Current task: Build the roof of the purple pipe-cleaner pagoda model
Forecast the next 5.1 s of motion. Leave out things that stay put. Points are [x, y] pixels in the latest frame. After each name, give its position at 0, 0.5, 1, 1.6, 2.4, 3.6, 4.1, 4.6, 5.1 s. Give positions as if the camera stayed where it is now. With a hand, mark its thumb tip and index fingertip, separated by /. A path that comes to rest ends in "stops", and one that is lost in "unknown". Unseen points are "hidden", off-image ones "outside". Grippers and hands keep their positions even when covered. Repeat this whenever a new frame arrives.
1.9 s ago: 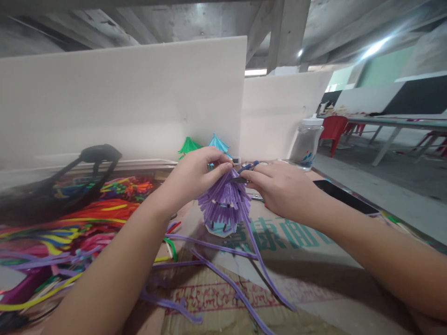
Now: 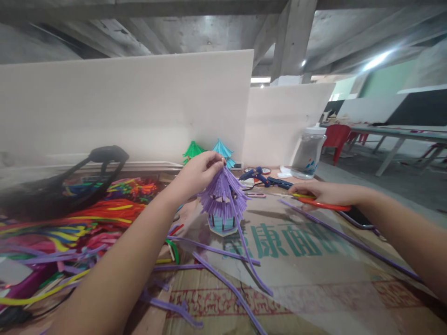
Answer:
red and yellow scissors: hidden [300, 210] [294, 212] [286, 216] [286, 215] hidden [267, 220] stops
purple pipe cleaner: [247, 248] [247, 248] [247, 248] [239, 262] [239, 264] [243, 277] stops
left hand: [224, 163]/[224, 168] [227, 164]/[227, 168] [232, 174]/[232, 169] [229, 208]/[236, 159] [231, 208]/[240, 160] [230, 188]/[233, 162] [232, 191]/[235, 163] [229, 188]/[233, 163] [227, 188]/[232, 161]

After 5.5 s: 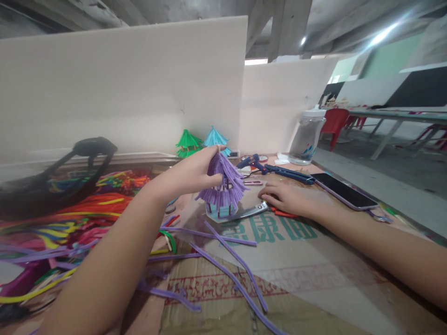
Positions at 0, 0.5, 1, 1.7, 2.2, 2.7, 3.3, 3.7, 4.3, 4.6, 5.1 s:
left hand: [221, 176]/[227, 149] [223, 167]/[228, 152] [225, 161]/[227, 158] [219, 153]/[216, 156] [222, 155]/[220, 153] [222, 157]/[220, 156] stops
right hand: [263, 197]/[259, 199] [263, 197]/[259, 199] [263, 197]/[259, 199] [263, 197]/[259, 199] [263, 197]/[260, 199] [262, 197]/[259, 199] [262, 197]/[259, 199] [266, 187]/[265, 187] [238, 190]/[235, 184] [240, 189]/[234, 187] [239, 183]/[238, 187]

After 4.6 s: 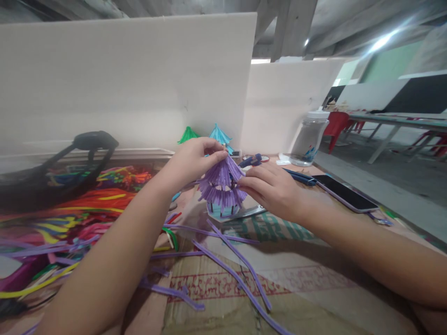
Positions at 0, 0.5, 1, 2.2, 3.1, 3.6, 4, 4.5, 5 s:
right hand: [245, 188]/[238, 186] [244, 182]/[242, 186] [249, 178]/[246, 178] [247, 181]/[243, 185] [248, 187]/[249, 191] stops

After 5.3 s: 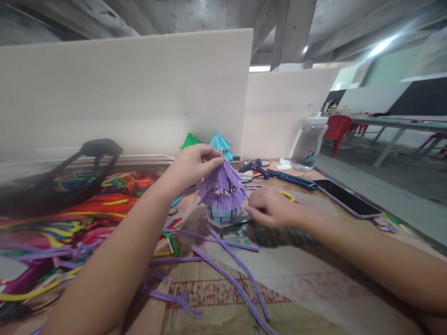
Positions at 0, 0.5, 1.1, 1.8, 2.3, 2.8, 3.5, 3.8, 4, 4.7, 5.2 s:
purple pipe cleaner: [244, 267] [257, 270] [220, 241] [255, 202] [252, 201] [251, 201] [252, 203] [248, 190] [251, 186] [254, 186] [283, 222]
purple pipe cleaner: [212, 239] [212, 239] [217, 260] stops
left hand: [223, 159]/[221, 161] [223, 159]/[222, 160] [224, 159]/[221, 161] [224, 159]/[221, 161] [224, 160]/[221, 161] [224, 159]/[222, 161] [226, 163]/[222, 162] [225, 162]/[222, 161] [217, 149]/[216, 151] [236, 165]/[230, 173] [235, 162]/[227, 169]
right hand: [244, 211]/[257, 219] [230, 254]/[230, 250] [243, 237]/[225, 237] [258, 195]/[253, 191] [257, 194]/[249, 192] [258, 194]/[251, 193] [256, 197]/[242, 187] [257, 192]/[247, 190] [256, 186]/[248, 182] [254, 189]/[259, 198] [252, 192]/[264, 202]

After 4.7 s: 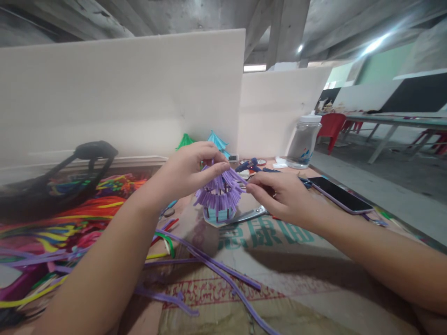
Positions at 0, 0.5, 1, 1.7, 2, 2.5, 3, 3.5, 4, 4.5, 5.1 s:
blue hot glue gun: [249, 166] [249, 166] [249, 166] [249, 166] [248, 165] [260, 140] hidden hidden hidden hidden hidden
purple pipe cleaner: [245, 185] hidden [262, 209] [258, 202] stops
left hand: [229, 166]/[224, 173] [228, 163]/[221, 169] [213, 151]/[210, 151] [217, 154]/[214, 159] [215, 153]/[213, 159] [215, 154]/[213, 159] [215, 155]/[212, 161] [218, 156]/[215, 161] stops
right hand: [248, 188]/[253, 197] [246, 191]/[257, 201] [248, 181]/[254, 189] [254, 176]/[255, 170] [254, 172]/[254, 169] [259, 157]/[256, 155] [252, 187]/[255, 180] [250, 191]/[259, 186] [248, 191]/[261, 188] [249, 191]/[257, 184] [249, 190]/[257, 183]

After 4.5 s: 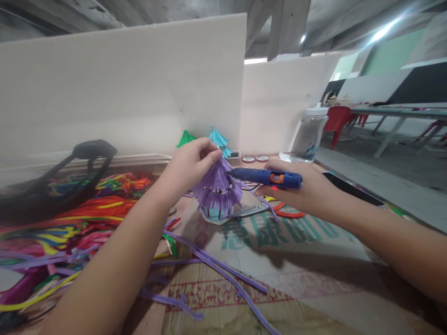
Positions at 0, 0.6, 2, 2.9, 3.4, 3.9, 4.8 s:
blue hot glue gun: [268, 178] [269, 177] [270, 184] [270, 183] [268, 183] [281, 167] [274, 176]
right hand: [254, 189]/[262, 182] [254, 189]/[261, 181] [255, 195]/[269, 187] [257, 196]/[272, 187] [258, 197]/[264, 186] [263, 184]/[260, 174] [259, 191]/[254, 173]

